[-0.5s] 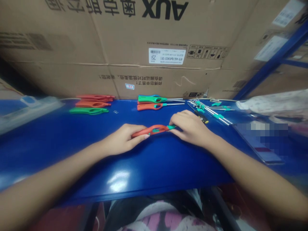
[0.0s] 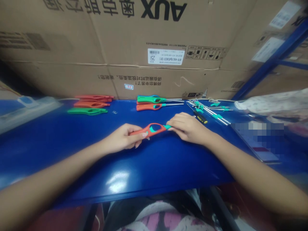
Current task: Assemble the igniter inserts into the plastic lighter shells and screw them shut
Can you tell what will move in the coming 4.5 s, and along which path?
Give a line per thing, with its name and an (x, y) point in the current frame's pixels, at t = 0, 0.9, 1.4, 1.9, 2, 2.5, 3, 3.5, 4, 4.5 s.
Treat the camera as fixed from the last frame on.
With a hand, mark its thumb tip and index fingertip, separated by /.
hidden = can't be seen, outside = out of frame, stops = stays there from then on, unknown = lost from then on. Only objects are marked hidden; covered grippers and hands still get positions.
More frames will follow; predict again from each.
orange lighter with metal nozzle: (153, 130) (155, 132) (156, 129) (157, 132) (158, 135) (160, 133) (163, 134) (158, 137) (158, 137) (161, 137)
black and yellow screwdriver: (201, 118) (201, 118) (201, 118) (201, 118) (201, 118) (200, 109) (199, 100) (128, 111) (120, 110) (134, 100)
left hand: (150, 134)/(147, 142) (151, 137)/(147, 143) (148, 134)/(149, 129) (150, 138)/(151, 130) (149, 140)/(152, 131) (146, 138)/(149, 130) (143, 139)/(149, 131) (144, 144)/(150, 138) stops
right hand: (170, 129)/(167, 128) (170, 131)/(168, 130) (169, 129)/(168, 127) (169, 132)/(171, 132) (171, 133)/(173, 132) (188, 116)/(192, 111) (193, 103)/(193, 102) (133, 115)/(129, 109) (125, 113)/(122, 108) (142, 95)/(145, 98)

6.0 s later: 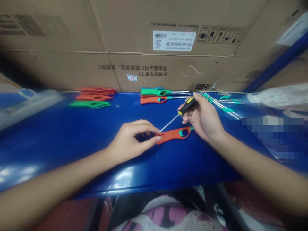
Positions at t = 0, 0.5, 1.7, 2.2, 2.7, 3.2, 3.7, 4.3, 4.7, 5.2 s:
orange lighter with metal nozzle: (177, 134) (170, 136) (177, 134) (177, 135) (176, 135) (176, 135) (173, 135) (171, 135) (170, 136) (174, 136)
black and yellow screwdriver: (184, 110) (177, 129) (187, 113) (188, 114) (191, 117) (170, 108) (175, 111) (169, 115) (168, 116) (168, 113)
small metal screw: (157, 157) (157, 157) (161, 143) (161, 143) (161, 142) (162, 140) hidden hidden hidden hidden
left hand: (159, 137)/(161, 134) (154, 133)/(159, 130) (163, 147)/(165, 144) (163, 146)/(165, 145) (164, 145)/(164, 146) (166, 144)/(163, 144) (160, 146)/(164, 131) (159, 145)/(165, 134) stops
right hand: (194, 88)/(189, 102) (177, 115)/(177, 120) (196, 95)/(190, 104) (199, 94)/(192, 104) (192, 110)/(197, 95) (167, 127)/(165, 84) (167, 126)/(178, 91) (164, 129)/(168, 97) (163, 129)/(161, 99) (166, 117)/(163, 90)

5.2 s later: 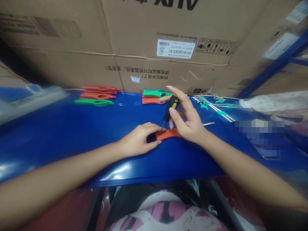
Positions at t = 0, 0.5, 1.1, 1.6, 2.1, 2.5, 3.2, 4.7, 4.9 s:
black and yellow screwdriver: (170, 110) (164, 114) (165, 114) (171, 113) (171, 121) (174, 115) (177, 118) (175, 115) (170, 118)
left hand: (160, 142)/(166, 132) (159, 142)/(166, 133) (160, 141)/(164, 134) (164, 142)/(166, 133) stops
right hand: (168, 114)/(167, 91) (165, 116)/(158, 99) (170, 113)/(157, 101) (174, 109)/(168, 98) (168, 125)/(160, 111) (172, 114)/(165, 99) (172, 119)/(166, 104) (170, 116)/(166, 98) (174, 115)/(160, 102)

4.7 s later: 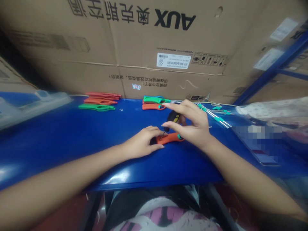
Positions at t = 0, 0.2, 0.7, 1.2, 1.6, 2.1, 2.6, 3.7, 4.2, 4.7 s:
orange lighter with metal nozzle: (173, 137) (172, 138) (169, 139) (173, 137) (174, 137) (174, 137) (172, 138) (172, 136) (170, 127) (168, 104)
black and yellow screwdriver: (172, 121) (166, 123) (168, 121) (168, 117) (167, 116) (164, 122) (167, 120) (209, 102) hidden hidden
left hand: (164, 147)/(168, 137) (163, 147)/(167, 137) (163, 146)/(166, 139) (163, 146)/(168, 136) (164, 145)/(169, 135) (164, 145)/(167, 137) (163, 144)/(165, 139) (155, 140)/(158, 133) (154, 129)/(155, 124) (151, 108)/(152, 105)
right hand: (167, 122)/(163, 106) (170, 120)/(157, 109) (164, 126)/(158, 111) (170, 116)/(163, 103) (170, 116)/(161, 104) (166, 118)/(155, 112) (164, 121)/(160, 112) (201, 102)/(202, 100) (203, 119)/(198, 117) (200, 117)/(197, 116)

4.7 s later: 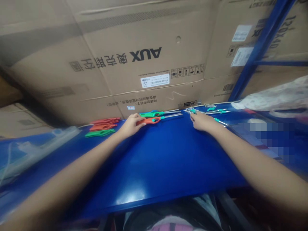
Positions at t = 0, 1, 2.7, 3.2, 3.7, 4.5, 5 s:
orange lighter with metal nozzle: (152, 120) (152, 119) (148, 126) stops
red lighter shell half: (106, 120) (106, 120) (112, 117) (158, 142) (156, 146) (155, 144) (155, 143)
red lighter shell half: (106, 121) (106, 121) (112, 119) (159, 145) (157, 149) (156, 148) (163, 154)
left hand: (145, 124)/(146, 121) (145, 121)/(145, 117) (115, 120)/(113, 120) (157, 148)/(156, 148) (155, 153)/(154, 142) (153, 153)/(152, 143) (151, 147)/(151, 142)
right hand: (194, 122)/(191, 121) (194, 122)/(192, 122) (176, 127)/(170, 121) (160, 151)/(157, 141) (166, 153)/(173, 148) (162, 145)/(169, 144) (165, 145)/(177, 148)

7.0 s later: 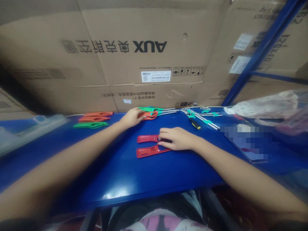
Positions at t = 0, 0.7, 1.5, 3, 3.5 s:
red lighter shell half: (150, 139) (156, 139) stops
left hand: (145, 116)/(145, 115) (145, 117)/(144, 115) (147, 117)/(146, 114) (186, 116)/(186, 111) (191, 112)/(190, 108)
right hand: (160, 144)/(162, 142) (189, 116)/(187, 114) (200, 120)/(199, 119) (195, 109)/(196, 113) (196, 113)/(196, 115)

